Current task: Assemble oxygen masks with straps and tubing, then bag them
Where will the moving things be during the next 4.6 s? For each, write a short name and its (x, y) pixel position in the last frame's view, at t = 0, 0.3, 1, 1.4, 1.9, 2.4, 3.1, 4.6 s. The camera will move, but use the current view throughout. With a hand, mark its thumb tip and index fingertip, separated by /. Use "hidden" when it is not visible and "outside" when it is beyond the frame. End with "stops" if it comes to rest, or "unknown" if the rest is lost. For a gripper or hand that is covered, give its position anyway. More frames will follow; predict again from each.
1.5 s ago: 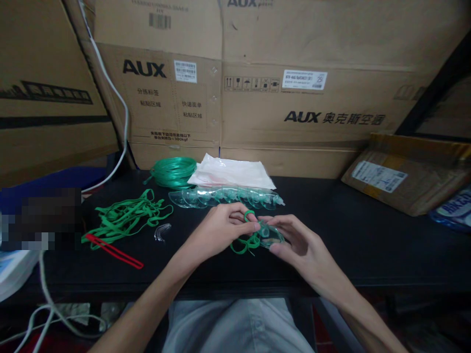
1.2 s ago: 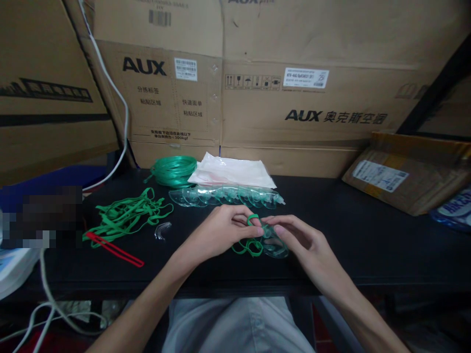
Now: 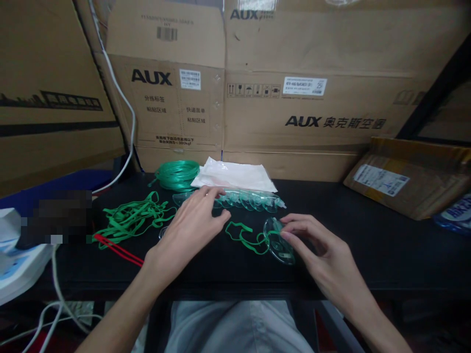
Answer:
clear green oxygen mask: (280, 242) (279, 247) (268, 240) (257, 232) (256, 233) (269, 239) (274, 229) (269, 238)
green elastic strap: (249, 238) (262, 240) (266, 237) (267, 227) (268, 231) (258, 219) (258, 230) (247, 247)
left hand: (226, 209)/(228, 198) (276, 247)/(278, 229) (274, 244)/(277, 234) (262, 234)/(266, 226) (261, 239)/(270, 229) (273, 229)/(273, 232) (272, 250)/(266, 241) (183, 154)/(179, 155)
right hand: (283, 232)/(284, 238) (281, 237)/(281, 243) (287, 235)/(287, 241) (302, 226)/(302, 229) (294, 230)/(294, 233) (293, 222)/(286, 234) (272, 236)/(271, 220) (265, 245)/(261, 228)

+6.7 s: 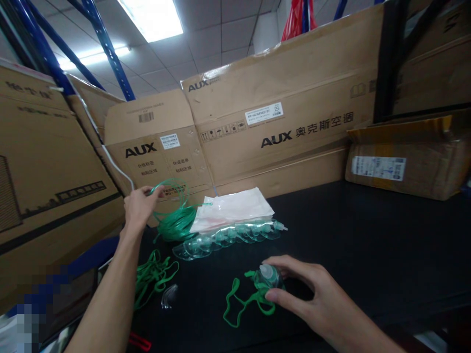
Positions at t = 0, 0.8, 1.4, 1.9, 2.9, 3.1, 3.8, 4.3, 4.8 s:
clear green oxygen mask: (269, 279) (272, 292) outside outside (298, 348) (293, 347) (285, 293) (285, 298) (290, 327)
green elastic strap: (247, 299) (257, 310) outside outside outside outside (294, 352) (290, 348) outside
coil of green tubing: (169, 201) (221, 259) (240, 289) (249, 297) (233, 321) (232, 320) (242, 305) (242, 315) (239, 319)
left hand: (164, 186)/(162, 195) (219, 242)/(213, 244) (233, 336)/(236, 313) (240, 330)/(244, 303) (228, 266)/(229, 263) (228, 265)/(228, 263) (225, 261)/(224, 266) (220, 273)/(220, 274) (226, 279)/(217, 288)
right hand: (264, 291)/(258, 269) (269, 310)/(267, 291) outside unknown

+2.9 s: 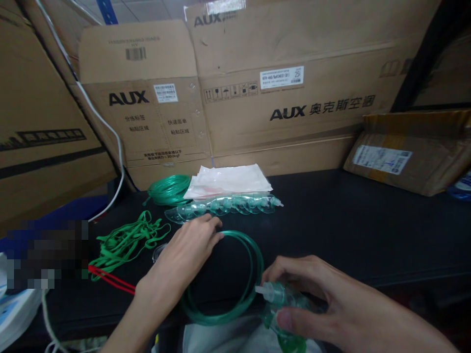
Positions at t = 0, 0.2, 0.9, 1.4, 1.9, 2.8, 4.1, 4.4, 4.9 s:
clear green oxygen mask: (288, 302) (285, 301) (281, 258) (281, 262) (281, 286) (284, 256) (267, 238) (269, 238) (267, 232)
green elastic strap: (287, 339) (285, 337) (284, 306) (281, 302) (278, 322) (283, 302) hidden hidden hidden
coil of green tubing: (222, 277) (221, 277) (232, 266) (231, 273) (228, 277) (234, 270) (230, 262) stops
left hand: (222, 232)/(222, 230) (222, 231)/(221, 230) (219, 227)/(217, 231) (213, 237)/(213, 238) (219, 243)/(209, 250) (214, 242)/(227, 241) (229, 228)/(223, 238) (233, 234)/(229, 237) (238, 233)/(235, 246)
right hand: (275, 323)/(263, 292) (272, 320)/(261, 293) (267, 261)/(269, 261) (269, 265)/(267, 266) (266, 304)/(254, 266) (275, 266)/(272, 259) (248, 247)/(245, 233) (251, 248)/(248, 228) (252, 237)/(247, 220)

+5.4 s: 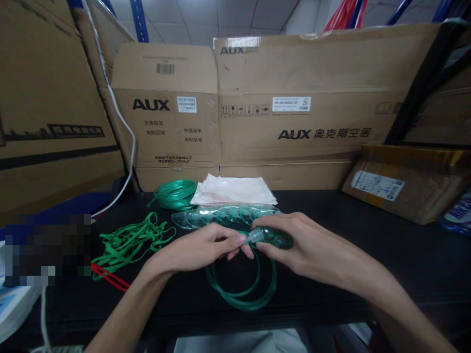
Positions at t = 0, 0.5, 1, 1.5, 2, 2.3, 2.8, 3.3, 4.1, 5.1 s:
clear green oxygen mask: (271, 238) (271, 235) (271, 232) (270, 231) (270, 230) (271, 231) (272, 231) (276, 234) (271, 231) (274, 273)
green elastic strap: hidden (304, 279) (298, 267) (297, 269) (292, 267) (294, 265) (297, 268) (306, 272) (296, 279) (283, 255)
coil of green tubing: (241, 272) (242, 273) (241, 267) (243, 268) (245, 270) (245, 272) (246, 273) (246, 272) (248, 277) (248, 279)
left hand: (249, 238)/(250, 260) (248, 231)/(249, 249) (250, 231)/(251, 229) (244, 228)/(248, 230) (241, 225)/(244, 241) (249, 226)/(247, 245) (245, 228)/(249, 236) (253, 231)/(256, 228) (240, 224)/(247, 235) (241, 255)/(242, 234)
right hand: (261, 247)/(252, 228) (257, 236)/(254, 234) (255, 228)/(260, 237) (254, 226)/(257, 236) (253, 232)/(252, 232) (255, 235)/(252, 233) (254, 230)/(256, 237) (258, 227)/(265, 238) (254, 230)/(249, 227) (299, 282)/(283, 267)

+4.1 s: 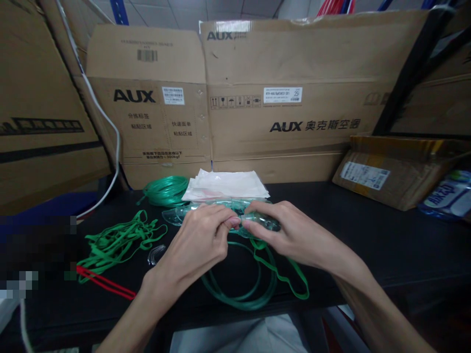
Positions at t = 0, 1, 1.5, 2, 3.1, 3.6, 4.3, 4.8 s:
clear green oxygen mask: (261, 225) (264, 265) (268, 282) (274, 304) (269, 219) (271, 222) (265, 228) (267, 219)
green elastic strap: (284, 270) (272, 247) (261, 263) (246, 282) (247, 225) (255, 238) (250, 253) (250, 243)
coil of green tubing: (238, 271) (240, 272) (255, 304) (261, 310) (262, 268) (262, 269) (263, 277) (268, 270)
left hand: (230, 219)/(237, 229) (233, 249)/(234, 228) (234, 269)/(232, 261) (255, 284)/(286, 245) (235, 220)/(236, 223) (232, 239)/(214, 262) (235, 231)/(232, 249) (249, 239)/(252, 236)
right hand: (243, 224)/(239, 221) (287, 272)/(272, 258) unknown

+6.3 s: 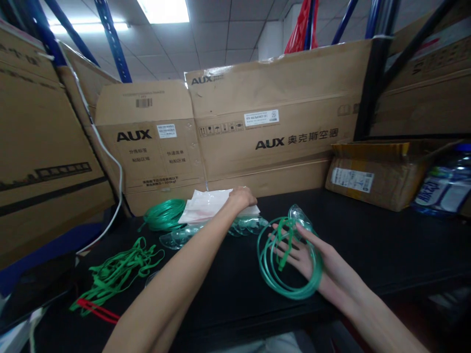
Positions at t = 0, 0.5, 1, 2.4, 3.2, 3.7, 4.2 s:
clear green oxygen mask: (298, 220) (300, 219) (317, 228) (321, 243) (313, 230) (309, 224) (305, 223)
green elastic strap: (284, 241) (285, 240) (304, 271) hidden hidden hidden hidden
coil of green tubing: (290, 258) (290, 258) (315, 293) (322, 284) (344, 277) (332, 259) (337, 250)
white and clear plastic bag: (219, 204) (220, 203) (247, 219) (310, 221) (314, 224) (307, 225) (311, 229)
left hand: (254, 202)/(249, 198) (250, 192)/(245, 186) (248, 221)/(254, 212) (330, 253)/(325, 252) (320, 237)/(324, 232) (333, 247)/(335, 243) (327, 241)/(329, 233)
right hand: (292, 225)/(282, 221) (293, 225)/(283, 220) (320, 238)/(297, 232) (321, 248)/(318, 240) (345, 255)/(331, 240) (322, 231)/(328, 229) (335, 255)/(332, 235)

